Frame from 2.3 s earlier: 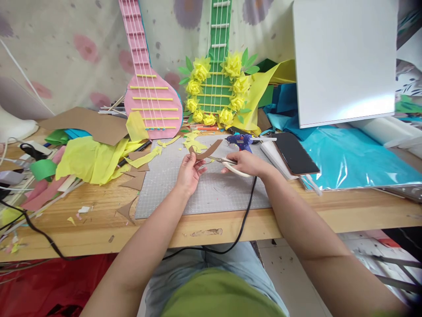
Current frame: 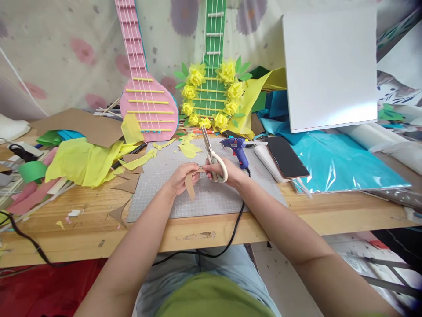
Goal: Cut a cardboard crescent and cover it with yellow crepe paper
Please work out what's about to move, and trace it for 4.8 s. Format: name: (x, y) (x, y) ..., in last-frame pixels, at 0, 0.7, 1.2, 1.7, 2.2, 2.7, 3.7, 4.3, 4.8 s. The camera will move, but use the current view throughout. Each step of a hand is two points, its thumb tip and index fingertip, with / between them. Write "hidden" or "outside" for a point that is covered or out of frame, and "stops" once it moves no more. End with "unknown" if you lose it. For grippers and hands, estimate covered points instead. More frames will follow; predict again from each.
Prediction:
white-handled scissors: (212, 156) (211, 157) (211, 168) (209, 167) (209, 166) (210, 167) (212, 168) (208, 167) (207, 167)
brown cardboard crescent: (189, 180) (191, 143) (184, 140) (189, 142) (188, 142) (189, 142) (196, 143) stops
left hand: (200, 168)/(195, 173) (197, 156)/(194, 160) (191, 154)/(188, 155) (197, 157)/(194, 158) (195, 157)/(193, 158) (195, 158)/(193, 160) (197, 159)/(193, 167) (194, 159)/(192, 166) (193, 158)/(191, 163)
right hand: (201, 167)/(207, 167) (202, 162)/(208, 167) (205, 175)/(214, 170) (204, 176)/(211, 169) (203, 175)/(213, 169) (205, 174)/(215, 170) (206, 177)/(215, 177) (208, 174)/(215, 178) (204, 173)/(212, 177)

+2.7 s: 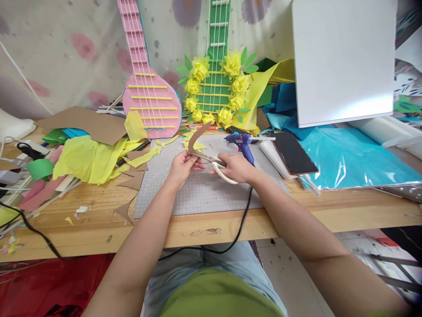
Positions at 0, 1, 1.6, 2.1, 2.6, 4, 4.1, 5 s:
white-handled scissors: (214, 164) (217, 165) (213, 164) (212, 163) (212, 163) (215, 135) (217, 136) (222, 142)
brown cardboard crescent: (193, 138) (200, 140) (199, 140) (199, 138) (199, 136) (196, 161) (196, 160) (202, 161)
left hand: (200, 155)/(197, 157) (201, 155)/(197, 163) (199, 155)/(196, 162) (198, 154)/(195, 160) (197, 153)/(195, 161) (196, 154)/(201, 160) (190, 152)/(198, 156) (201, 161)/(189, 158)
right hand: (210, 170)/(219, 166) (211, 174)/(219, 173) (213, 170)/(220, 175) (209, 169)/(217, 174) (212, 171)/(217, 175) (202, 147)/(209, 146) (202, 146)/(211, 146) (210, 152)/(217, 149)

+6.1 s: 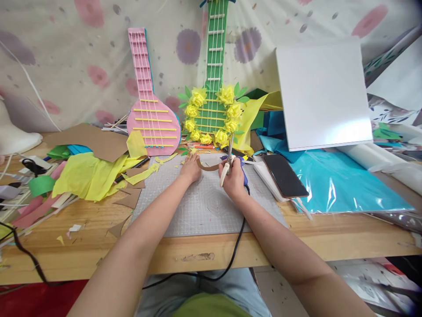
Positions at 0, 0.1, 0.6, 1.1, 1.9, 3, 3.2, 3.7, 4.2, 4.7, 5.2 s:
white-handled scissors: (228, 161) (225, 163) (216, 165) (207, 166) (216, 162) (211, 164) (209, 164) (206, 166) (221, 162) (207, 165) (204, 182)
brown cardboard crescent: (208, 168) (207, 170) (198, 184) (194, 187) (201, 183) (197, 177) (197, 184) (193, 200) (188, 175) (180, 163) (176, 161)
small yellow paper scraps: (191, 155) (190, 160) (132, 172) (126, 193) stops
left hand: (200, 165)/(199, 156) (197, 171)/(201, 162) (148, 190)/(154, 176) (174, 178)/(173, 166) (200, 185)/(199, 180) (194, 181)/(198, 176) (198, 181)/(199, 182) (201, 190)/(194, 190) (201, 178)/(203, 175) (195, 174)/(193, 173) (189, 173)/(188, 170)
right hand: (220, 165)/(226, 165) (219, 167)/(224, 166) (212, 172)/(216, 170) (206, 173)/(210, 172) (205, 169)/(210, 169) (202, 172)/(208, 169) (199, 175)/(205, 171) (196, 180)/(203, 174) (206, 168)/(213, 166) (199, 174)/(206, 174) (198, 195)/(206, 184)

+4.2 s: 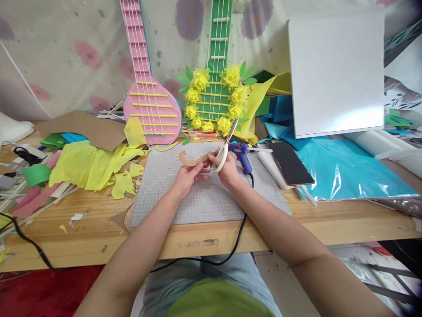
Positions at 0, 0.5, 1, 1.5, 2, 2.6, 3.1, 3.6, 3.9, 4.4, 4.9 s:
white-handled scissors: (225, 149) (210, 153) (206, 170) stops
brown cardboard crescent: (191, 163) (182, 150) (178, 148) (179, 148) (177, 147) (176, 148) (174, 149) (182, 151) stops
left hand: (204, 166)/(206, 163) (198, 162)/(195, 161) (192, 161)/(190, 158) (191, 160)/(189, 160) (190, 161)/(189, 159) (186, 158)/(184, 158) (186, 158)/(184, 158) (192, 159)/(189, 159) stops
right hand: (209, 156)/(216, 154) (201, 162)/(208, 162) (201, 183)/(209, 173) stops

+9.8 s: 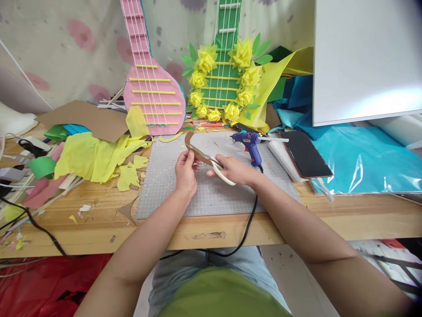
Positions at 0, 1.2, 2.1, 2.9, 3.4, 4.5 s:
white-handled scissors: (214, 164) (210, 165) (209, 164) (209, 165) (213, 162) (215, 151)
right hand: (206, 173)/(216, 169) (204, 177)/(213, 169) (203, 176)/(213, 170) (203, 176)/(212, 170) (206, 171)/(214, 169) (217, 155)/(221, 153)

